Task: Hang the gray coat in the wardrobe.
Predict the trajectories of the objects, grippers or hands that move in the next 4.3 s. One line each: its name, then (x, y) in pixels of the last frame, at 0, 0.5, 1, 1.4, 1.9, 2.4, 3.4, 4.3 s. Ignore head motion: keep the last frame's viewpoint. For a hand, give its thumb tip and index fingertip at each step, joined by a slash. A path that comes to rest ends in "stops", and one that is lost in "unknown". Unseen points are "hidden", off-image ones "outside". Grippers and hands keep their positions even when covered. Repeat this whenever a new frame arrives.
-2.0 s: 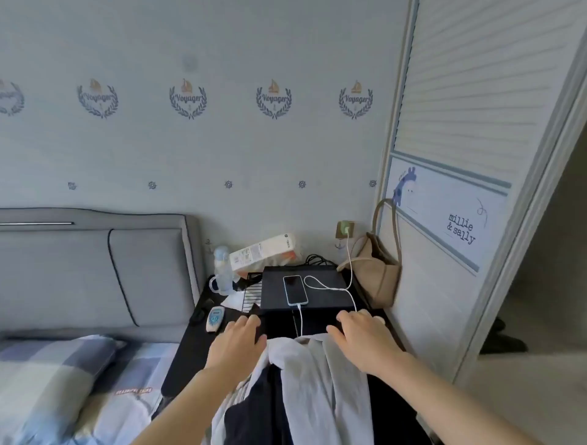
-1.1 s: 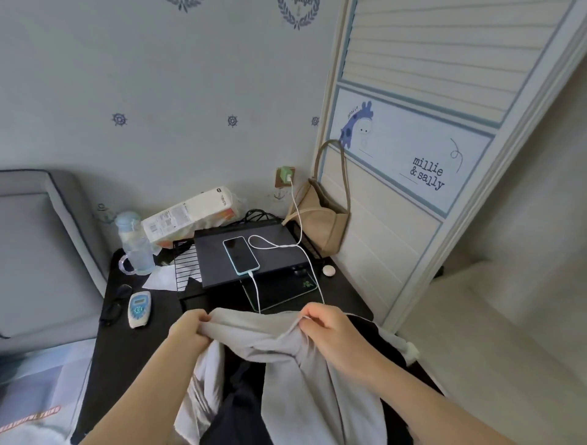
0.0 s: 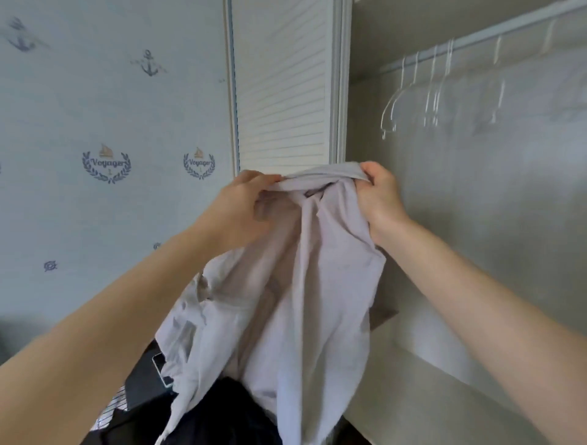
light gray hooded coat: (289, 298) (399, 354) (381, 367) (335, 385) (349, 381) (363, 368) (384, 361) (417, 284)
left hand: (267, 213)/(279, 176) (319, 387)/(304, 337) (299, 332)/(295, 337) (312, 261)/(315, 267) (335, 308)/(337, 311) (264, 263)/(260, 270) (376, 332)/(381, 354) (387, 213)/(386, 215)
right hand: (357, 181)/(344, 176) (390, 214)/(381, 203) (459, 210)/(452, 211) (401, 282)/(391, 272) (387, 276)/(393, 276) (387, 290)/(412, 301) (410, 261)/(402, 251) (491, 230)/(497, 231)

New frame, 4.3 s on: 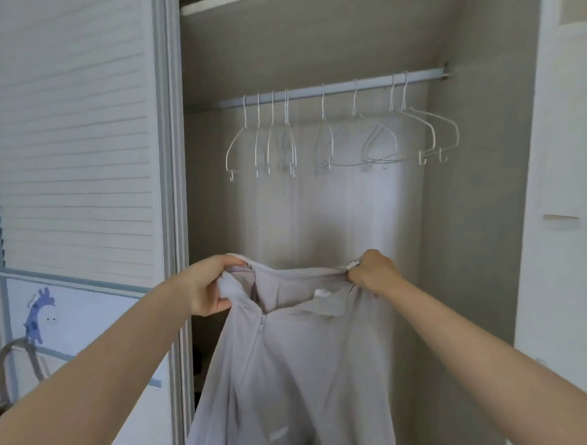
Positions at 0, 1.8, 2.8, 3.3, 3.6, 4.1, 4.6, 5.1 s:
light gray hooded coat: (293, 358) (301, 287) outside outside outside (271, 441) (274, 437) (254, 432)
white wire hanger: (420, 136) (431, 124) (346, 335) (295, 378) (282, 372) (298, 342) (296, 333) (274, 317)
left hand: (248, 271)/(247, 273) (301, 240)/(298, 238) (247, 308)/(248, 314) (206, 317)/(201, 326) (212, 291)/(202, 316) (279, 270)/(286, 282) (297, 276)/(280, 299) (271, 249)/(237, 279)
right hand: (352, 274)/(357, 275) (435, 118)/(437, 118) (402, 315)/(393, 329) (384, 341)/(366, 349) (378, 334)/(367, 350) (364, 336)/(351, 354) (413, 334)/(383, 298) outside

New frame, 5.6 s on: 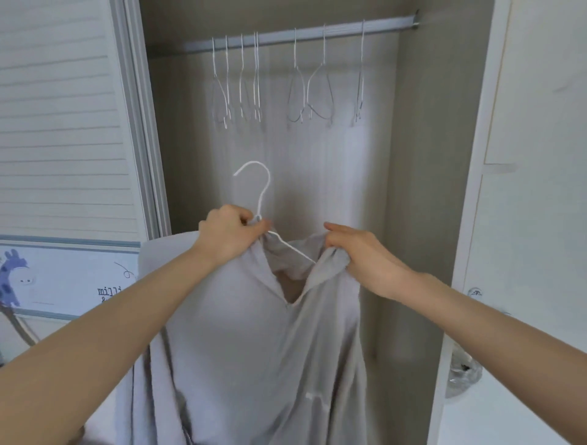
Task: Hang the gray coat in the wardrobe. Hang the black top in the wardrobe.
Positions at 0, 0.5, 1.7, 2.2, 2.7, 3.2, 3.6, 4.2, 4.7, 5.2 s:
light gray hooded coat: (257, 344) (290, 338) (354, 255) (419, 214) (388, 179) (384, 175) (386, 199) (373, 287) stops
white wire hanger: (271, 248) (279, 238) (360, 156) (395, 65) (396, 40) (393, 49) (384, 65) (391, 55) stops
left hand: (269, 217)/(239, 235) (278, 209)/(246, 229) (313, 170)/(314, 164) (417, 145)/(397, 115) (364, 148)/(357, 156) (363, 169)/(356, 172) (363, 189)/(359, 194) (298, 277)/(305, 262) outside outside
right hand: (351, 259)/(331, 260) (330, 232)/(339, 251) (405, 160)/(400, 157) (395, 73)/(393, 75) (390, 75)/(398, 51) (385, 84)/(394, 62) (393, 90)/(393, 74) (332, 214)/(326, 188) outside/(260, 443) outside

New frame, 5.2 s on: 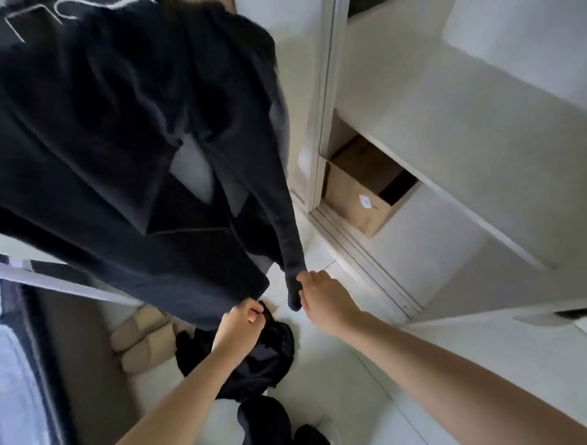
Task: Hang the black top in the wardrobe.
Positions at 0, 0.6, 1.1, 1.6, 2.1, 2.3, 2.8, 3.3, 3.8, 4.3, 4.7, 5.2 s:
black long-sleeved top: (252, 358) (252, 358) (247, 342) (282, 353) hidden hidden hidden hidden hidden hidden hidden hidden
left hand: (258, 316)/(265, 314) (260, 399)/(256, 385) (262, 365)/(260, 356) (272, 306)/(269, 315) unknown
right hand: (304, 290)/(303, 279) (286, 366)/(284, 361) (274, 360)/(268, 336) (313, 320)/(302, 315) unknown

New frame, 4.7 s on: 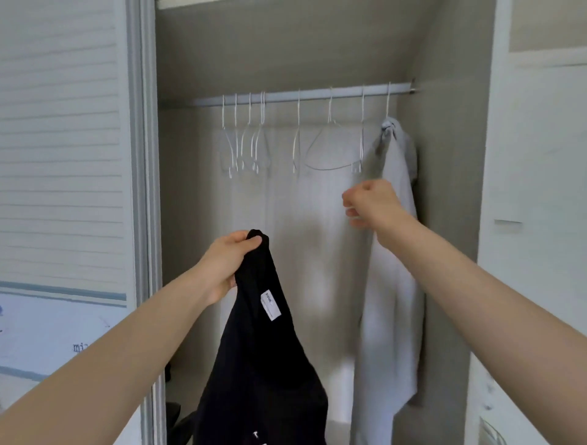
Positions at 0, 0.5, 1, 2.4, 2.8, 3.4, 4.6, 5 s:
black long-sleeved top: (264, 358) (257, 280) (252, 277) outside outside outside outside outside
white wire hanger: (361, 145) (359, 141) (362, 131) (300, 340) (263, 406) (299, 326) (268, 319) (274, 307)
left hand: (261, 239)/(267, 241) (266, 202)/(261, 215) (261, 211)/(253, 225) (185, 361)/(175, 383) (226, 327)/(224, 349) (263, 273)/(252, 300) (245, 341)/(217, 342) (195, 322)/(177, 345)
right hand: (348, 199)/(345, 197) (363, 126)/(367, 130) (384, 120)/(387, 119) (386, 296)/(387, 319) (327, 389)/(331, 415) (345, 369)/(302, 372) (369, 318)/(367, 331) (394, 335)/(379, 319)

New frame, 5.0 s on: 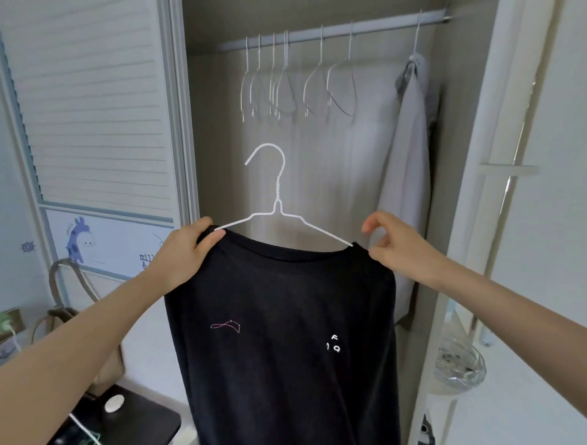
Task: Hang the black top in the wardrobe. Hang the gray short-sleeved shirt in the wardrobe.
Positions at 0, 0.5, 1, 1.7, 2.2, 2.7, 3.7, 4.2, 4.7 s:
black long-sleeved top: (289, 339) (286, 333) (300, 328) (320, 292) (322, 248) (338, 181) (348, 177) (322, 222) (339, 222)
white wire hanger: (280, 225) (289, 222) (275, 225) (331, 177) (350, 89) (372, 32) (373, 72) (361, 76) hidden
left hand: (220, 229)/(208, 244) (237, 225)/(243, 226) (211, 252)/(201, 253) (324, 250)/(330, 233) (331, 203)/(330, 153) (330, 161)/(337, 145) (343, 179)/(349, 160) (312, 230)/(316, 209) (216, 346)/(226, 338)
right hand: (372, 248)/(361, 235) (355, 248)/(368, 267) (357, 231)/(375, 250) (369, 189)/(363, 192) (355, 106)/(349, 104) (371, 49)/(366, 49) (359, 112)/(365, 82) (325, 178)/(333, 152) (236, 331)/(239, 302)

